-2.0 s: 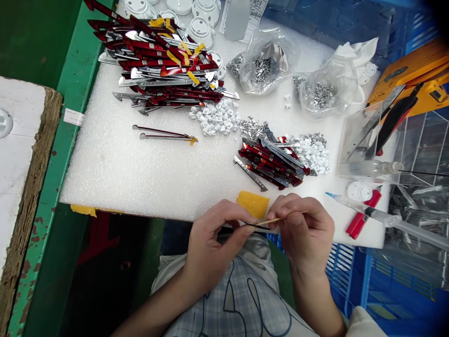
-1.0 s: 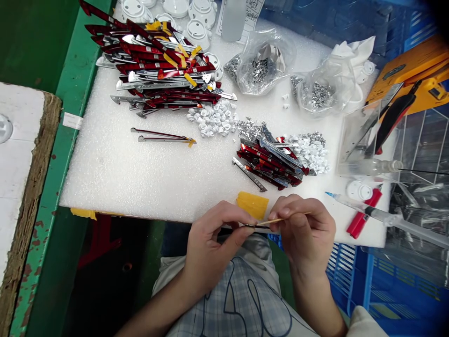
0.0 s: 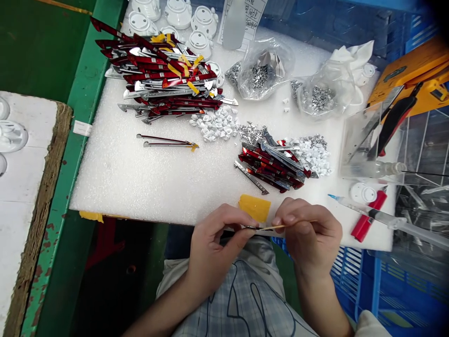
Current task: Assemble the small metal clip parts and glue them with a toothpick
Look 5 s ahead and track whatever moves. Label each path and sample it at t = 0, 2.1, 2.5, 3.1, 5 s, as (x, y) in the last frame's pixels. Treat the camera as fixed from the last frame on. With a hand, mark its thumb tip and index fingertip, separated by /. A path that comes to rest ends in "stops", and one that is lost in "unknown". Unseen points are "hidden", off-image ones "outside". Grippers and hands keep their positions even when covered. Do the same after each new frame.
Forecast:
wooden toothpick: (276, 227) (293, 201) stops
long thin metal rod: (422, 173) outside (343, 250) (311, 238) (438, 177)
red and silver metal clip strip: (251, 228) (250, 226) (251, 228) (251, 229) (257, 237)
left hand: (255, 224)/(257, 232) (244, 219)/(252, 227) (251, 226)/(254, 232) (252, 226)/(257, 232) (258, 231)/(258, 237)
right hand: (296, 224)/(285, 223) outside outside/(403, 259) (366, 227)/(337, 228) (289, 258)/(295, 243)

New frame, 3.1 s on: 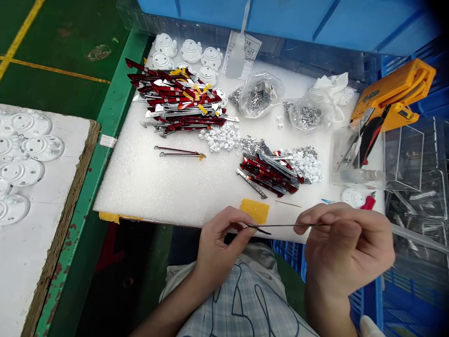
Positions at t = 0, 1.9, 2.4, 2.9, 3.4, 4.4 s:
long thin metal rod: (298, 225) (400, 178) stops
red and silver metal clip strip: (253, 227) (258, 233) (264, 267) (268, 261) (275, 259) (270, 254)
left hand: (253, 226)/(258, 230) (259, 227)/(258, 233) (270, 269)/(276, 275) (271, 264)/(273, 265) (263, 256)/(262, 262) (254, 250)/(263, 245)
right hand: (341, 217)/(322, 222) (286, 252)/(290, 238) (268, 260)/(269, 265) (274, 257)/(275, 260) (282, 257)/(292, 262) (269, 254)/(274, 260)

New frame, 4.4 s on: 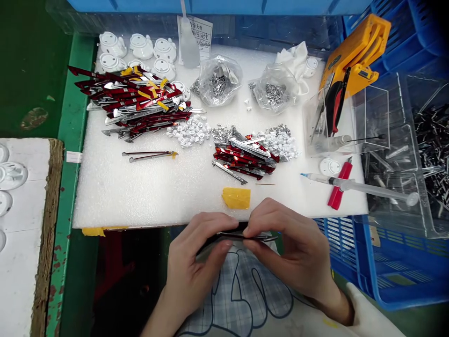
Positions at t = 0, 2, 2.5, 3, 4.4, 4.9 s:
red and silver metal clip strip: (242, 236) hidden outside outside stops
red and silver metal clip strip: hidden hidden hidden hidden (149, 117) (160, 126)

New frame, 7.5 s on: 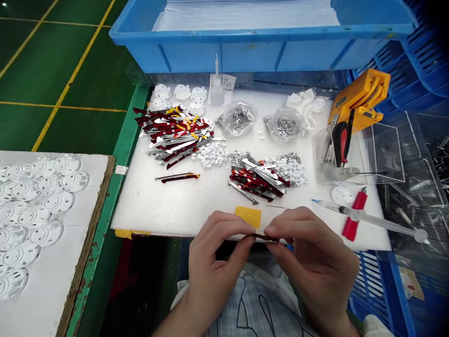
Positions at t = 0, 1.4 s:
red and silver metal clip strip: (261, 237) (247, 253)
left hand: (251, 231)/(257, 234) (256, 249)/(260, 249)
right hand: (265, 238)/(266, 237) (261, 249)/(260, 254)

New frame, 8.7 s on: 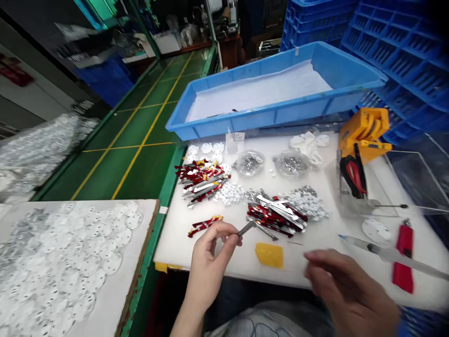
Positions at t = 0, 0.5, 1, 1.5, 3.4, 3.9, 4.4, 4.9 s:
red and silver metal clip strip: (243, 230) (277, 279) (274, 273) (278, 295) (227, 112) (227, 112) (227, 112) hidden
red and silver metal clip strip: hidden hidden hidden hidden hidden (205, 195) (231, 229) (256, 261)
left hand: (232, 230)/(236, 237) (278, 276)/(285, 276) (270, 271)/(268, 272) (289, 293)/(292, 292) (206, 118)/(208, 115) (201, 198)/(203, 197) (222, 226)/(227, 227) (245, 260)/(250, 257)

